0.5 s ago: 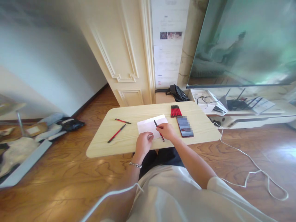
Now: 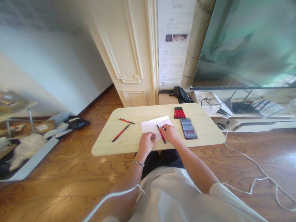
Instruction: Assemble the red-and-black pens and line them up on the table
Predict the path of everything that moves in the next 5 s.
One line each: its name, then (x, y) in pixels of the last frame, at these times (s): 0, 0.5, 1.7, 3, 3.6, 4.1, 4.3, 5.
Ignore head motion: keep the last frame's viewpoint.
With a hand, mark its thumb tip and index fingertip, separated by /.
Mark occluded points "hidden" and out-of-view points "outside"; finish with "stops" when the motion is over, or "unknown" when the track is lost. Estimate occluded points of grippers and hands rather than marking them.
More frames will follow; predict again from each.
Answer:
red-and-black pen (red barrel): (161, 134) (161, 134) (162, 133) (160, 140) (160, 146) stops
left hand: (155, 137)/(156, 136) (153, 137)/(154, 136) (153, 137)/(155, 137) (162, 137)/(162, 143) (163, 138)/(165, 140) (162, 139)/(164, 140) (162, 139)/(164, 139) (163, 140)/(164, 142)
right hand: (161, 128)/(162, 128) (167, 127)/(167, 131) (157, 130)/(162, 129) (160, 127)/(157, 131) (160, 130)/(159, 131) stops

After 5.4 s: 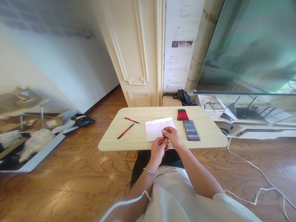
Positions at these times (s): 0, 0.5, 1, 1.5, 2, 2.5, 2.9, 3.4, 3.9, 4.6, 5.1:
red-and-black pen (red barrel): (165, 143) (166, 147) (166, 148) (165, 148) (164, 150) (160, 149) (160, 149) (163, 150) stops
black pen grip tip: hidden hidden (164, 132) (164, 133) (166, 122) (158, 128) stops
thin pen ink refill: hidden hidden hidden hidden (164, 134) (158, 134) (158, 135) (162, 134) (162, 133) (167, 126) (164, 127)
left hand: (167, 139)/(167, 139) (168, 139)/(168, 139) (167, 139)/(169, 140) (167, 140)/(168, 139) (166, 140)/(166, 139) (160, 139)/(161, 137) (160, 139)/(161, 137) (164, 141)/(164, 139) stops
right hand: (163, 130)/(164, 132) (164, 130)/(163, 130) (164, 130)/(162, 131) (164, 132)/(162, 132) (165, 120)/(164, 122) (157, 128)/(159, 129) (160, 128)/(160, 131) (163, 124)/(163, 127) (164, 127)/(164, 130) (166, 124)/(166, 127) (164, 127)/(165, 127)

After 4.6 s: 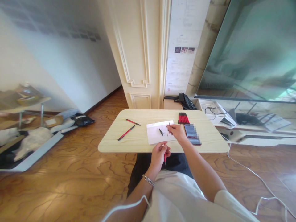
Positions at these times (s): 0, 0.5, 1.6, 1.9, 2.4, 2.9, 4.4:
red-and-black pen (red barrel): (165, 156) (164, 155) (163, 151) (164, 153) (163, 152) (164, 148) (172, 132)
left hand: (167, 144)/(167, 143) (165, 144)/(165, 142) (164, 142)/(164, 139) (165, 143)/(165, 139) (164, 142)/(164, 141) (162, 141)/(161, 139) (160, 140)/(160, 139)
right hand: (168, 127)/(167, 130) (165, 130)/(166, 130) (166, 143)/(163, 147) (167, 141)/(164, 141) (169, 131)/(167, 128) (165, 144)/(165, 142) (171, 136)/(170, 139)

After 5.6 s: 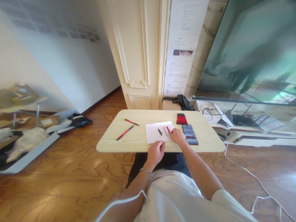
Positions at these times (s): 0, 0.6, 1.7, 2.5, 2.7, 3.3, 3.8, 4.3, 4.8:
red-and-black pen (red barrel): (169, 131) (169, 131) (161, 136) (163, 139) stops
left hand: (164, 144)/(165, 145) (165, 144)/(165, 145) (163, 138)/(164, 137) (166, 141)/(167, 139) stops
right hand: (170, 132)/(172, 134) (170, 133)/(172, 135) (169, 133)/(167, 130) (167, 130)/(165, 132) (168, 132)/(165, 132) (170, 136)/(167, 138) (170, 135)/(168, 138) (169, 138)/(167, 139) (167, 129)/(167, 130)

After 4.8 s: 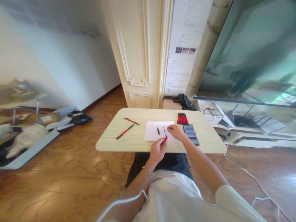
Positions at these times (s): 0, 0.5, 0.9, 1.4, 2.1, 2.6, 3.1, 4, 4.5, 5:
red-and-black pen (red barrel): (164, 141) (164, 140) (163, 139) (164, 139) (164, 139) (162, 138) (159, 138) (158, 138) (161, 138) (161, 137)
thin pen ink refill: (165, 131) (164, 129) (165, 127) (172, 126) (167, 130) (165, 130) (160, 130) (158, 129) (163, 127) (163, 127)
left hand: (167, 142)/(168, 139) (167, 142)/(168, 140) (166, 141)/(167, 139) (167, 141)/(167, 138) (167, 141)/(167, 138) (165, 141)/(165, 138) (162, 140)/(162, 138) (161, 139)/(162, 137) (164, 140)/(164, 138) (164, 140)/(164, 138)
right hand: (168, 129)/(167, 130) (167, 129)/(168, 129) (168, 129)/(167, 129) (173, 124)/(173, 124) (167, 133)/(166, 134) (165, 136)/(165, 134) (162, 130)/(160, 130) (164, 133)/(164, 131) (166, 120)/(165, 121) (165, 122)/(164, 122)

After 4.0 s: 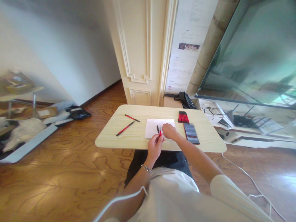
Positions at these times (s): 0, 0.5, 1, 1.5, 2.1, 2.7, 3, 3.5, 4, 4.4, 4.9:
red-and-black pen (red barrel): (159, 136) (162, 136) (162, 136) (162, 135) (160, 135) (162, 136) (162, 136) (164, 135) (166, 136) (166, 139) (166, 141)
black pen grip tip: (158, 129) (158, 129) (158, 129) (158, 129) (159, 127) (166, 118) (166, 120) (166, 126) (169, 129) hidden hidden
left hand: (162, 137)/(163, 135) (165, 138)/(165, 136) (165, 138)/(165, 136) (164, 138)/(165, 136) (164, 138)/(164, 136) (164, 138)/(165, 137) (164, 138)/(165, 137) (165, 139)/(167, 137) (168, 140)/(168, 141) stops
right hand: (165, 131)/(164, 129) (168, 119)/(167, 119) (167, 120)/(166, 120) (164, 128)/(163, 127) (160, 129)/(161, 129) (167, 117)/(167, 113) (166, 121)/(166, 115) (166, 127)/(166, 123) (169, 127)/(170, 124) (166, 129)/(169, 134) (168, 129)/(167, 130)

